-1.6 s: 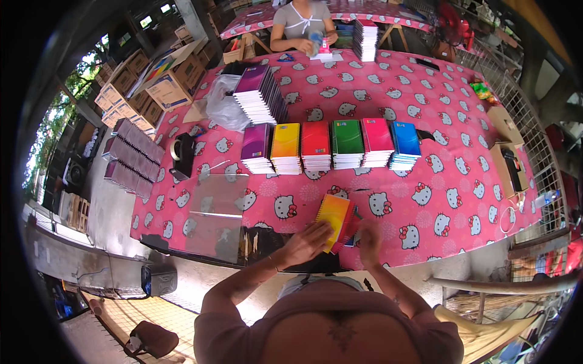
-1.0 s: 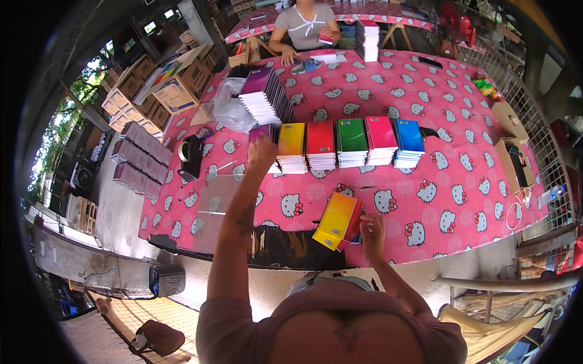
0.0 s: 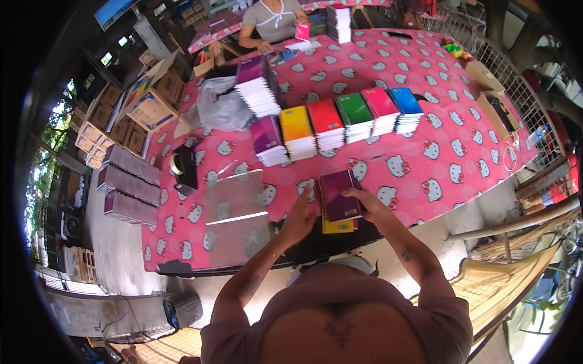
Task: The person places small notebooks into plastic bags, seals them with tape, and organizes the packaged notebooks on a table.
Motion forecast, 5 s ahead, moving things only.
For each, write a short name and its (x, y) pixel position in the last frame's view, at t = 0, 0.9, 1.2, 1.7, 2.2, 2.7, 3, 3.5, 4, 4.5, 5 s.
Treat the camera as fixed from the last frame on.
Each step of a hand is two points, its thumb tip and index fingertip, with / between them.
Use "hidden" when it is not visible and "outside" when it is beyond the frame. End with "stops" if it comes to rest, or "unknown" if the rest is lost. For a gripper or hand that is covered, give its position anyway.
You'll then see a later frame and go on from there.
stack of small multicolored spiral notebooks: (339, 200) (232, 234) (233, 230) (235, 230) (232, 214) (227, 214) stops
clear plastic wrapper: (237, 217) (237, 217) (237, 217) (237, 217) (237, 217) (237, 217) (237, 219) (233, 224) (232, 229) (228, 219) (232, 214)
left hand: (318, 213)/(317, 196) (244, 246)/(228, 216) (244, 244)/(234, 218) (250, 244)/(235, 214) (228, 206)/(228, 218) (215, 215)/(220, 221) (172, 256)/(176, 256) (192, 199)/(197, 198) (170, 196)/(179, 175) (230, 253)/(225, 248) (209, 213)/(213, 212)
right hand: (341, 193)/(338, 191) (239, 247)/(248, 209) (239, 246)/(245, 213) (243, 241)/(247, 209) (249, 212)/(254, 209) (264, 223)/(266, 223) (266, 254)/(267, 251) (258, 257)/(260, 253) (259, 251)/(259, 248) (259, 247)/(256, 240) (236, 231)/(233, 217)

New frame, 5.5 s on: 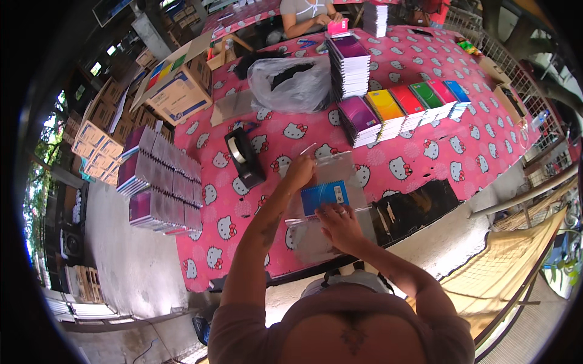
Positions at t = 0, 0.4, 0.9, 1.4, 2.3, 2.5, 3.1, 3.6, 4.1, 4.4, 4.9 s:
left hand: (317, 167)/(317, 165) (318, 166)/(317, 165) (324, 197)/(325, 194) (326, 206)/(326, 197) (253, 181)/(253, 181) (247, 186)/(244, 188) (329, 207)/(316, 205) (300, 204)/(297, 190) (249, 173)/(248, 170) (249, 181)/(251, 179) (301, 192)/(303, 185)
right hand: (326, 229)/(321, 211) (328, 229)/(322, 211) (325, 227)/(321, 211) (335, 216)/(332, 195) (344, 214)/(339, 201) (343, 214)/(339, 202) (333, 208)/(331, 194) (338, 165)/(331, 169) (334, 198)/(329, 188) (320, 206)/(312, 192) (326, 198)/(323, 175)

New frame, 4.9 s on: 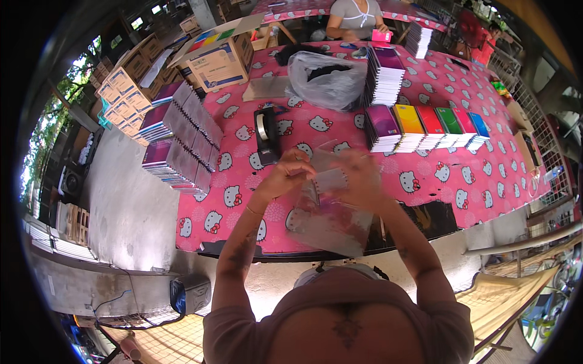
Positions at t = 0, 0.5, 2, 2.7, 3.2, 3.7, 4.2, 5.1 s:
stack of small multicolored spiral notebooks: (332, 191) (333, 191) (326, 188) (329, 188) (335, 186) (332, 188) (338, 180) (342, 194)
left hand: (312, 176)/(316, 171) (335, 170)/(334, 150) (264, 146)/(263, 147) (330, 173)/(325, 165) (240, 139)/(229, 132) (270, 163)/(256, 142) (335, 187)/(324, 166) (267, 146)/(267, 145)
right hand: (334, 187)/(336, 165) (339, 196)/(334, 178) (333, 177)/(337, 164) (336, 176)/(341, 164) (343, 173)/(345, 162) (344, 214)/(341, 208) (343, 193)/(328, 189) (333, 186)/(338, 171)

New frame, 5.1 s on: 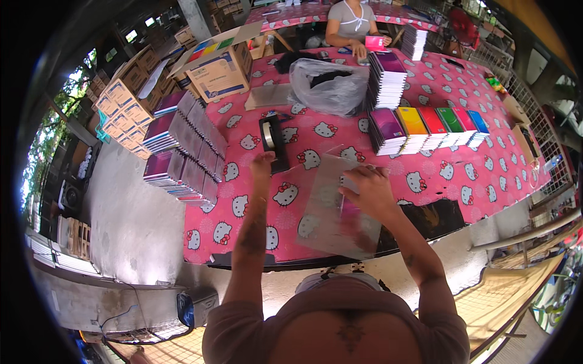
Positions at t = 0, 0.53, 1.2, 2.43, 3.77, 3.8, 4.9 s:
left hand: (273, 155)/(273, 154) (329, 176)/(333, 166) (360, 176)/(365, 173) (348, 186)/(349, 171) (351, 197)/(352, 176) (352, 198)/(353, 178) (275, 150)/(275, 154)
right hand: (346, 190)/(349, 176) (342, 192)/(346, 177) (363, 209)/(366, 185) (362, 190)/(361, 164) (361, 196)/(362, 181) (361, 196)/(362, 182) (359, 184)/(358, 179)

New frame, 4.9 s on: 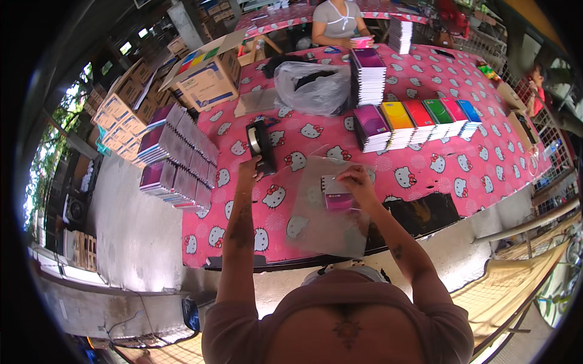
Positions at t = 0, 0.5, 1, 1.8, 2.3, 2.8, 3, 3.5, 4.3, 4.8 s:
stack of small multicolored spiral notebooks: (337, 192) (336, 192) (335, 191) (149, 169) (159, 162) (151, 169) stops
clear plastic wrapper: (338, 190) (337, 190) (336, 190) (149, 169) (159, 162) (151, 169) stops
blue spiral notebook: (469, 111) (469, 111) (469, 111) (469, 111) (469, 111) (469, 111) (469, 111) (506, 118) (520, 133) (520, 133)
blue spiral notebook: hidden hidden hidden hidden hidden hidden hidden (506, 96) (523, 129) (523, 129)
pink spiral notebook: (454, 110) (454, 110) (454, 110) (454, 110) (454, 110) (454, 110) (454, 110) (454, 110) (455, 114) (482, 161)
green spiral notebook: (437, 111) (437, 111) (437, 111) (437, 111) (437, 111) (437, 111) (437, 111) (437, 111) (442, 106) (461, 173)
left hand: (257, 156)/(257, 159) (281, 167)/(279, 165) (331, 173)/(334, 175) (134, 174)/(133, 193) (130, 184)/(133, 176) (297, 128)/(284, 112) (428, 145)/(426, 126) (463, 122)/(465, 113) (439, 125)/(442, 115) (457, 148)/(448, 151)
right hand: (340, 182)/(339, 177) (343, 183)/(346, 167) (342, 182)/(346, 167) (340, 197)/(343, 182) (373, 207)/(375, 201) (436, 165)/(446, 152) (461, 141)/(469, 125) (489, 140)/(490, 133) (458, 143)/(454, 132) (471, 134)/(468, 128)

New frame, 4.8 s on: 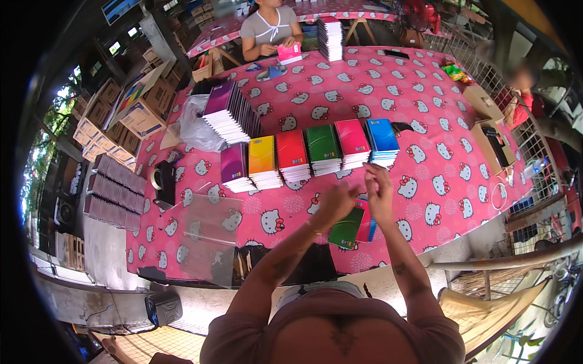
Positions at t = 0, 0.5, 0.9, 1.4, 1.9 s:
red spiral notebook: (291, 149) (333, 178) (358, 223) (365, 233) (365, 233)
yellow spiral notebook: (261, 155) (264, 175) (297, 177) (348, 222) (337, 225)
green spiral notebook: (322, 143) (322, 143) (322, 143) (323, 142) (352, 223)
red spiral notebook: hidden (293, 149) (293, 149) (293, 149) (312, 162)
left hand: (354, 189)/(343, 192) (293, 187)/(289, 168) (303, 198)/(308, 177) (334, 232)/(340, 230) (311, 172)/(315, 152)
right hand: (365, 177)/(363, 167) (334, 197)/(347, 175) (366, 222)/(376, 206) (324, 169)/(323, 152) (371, 210)/(361, 206)

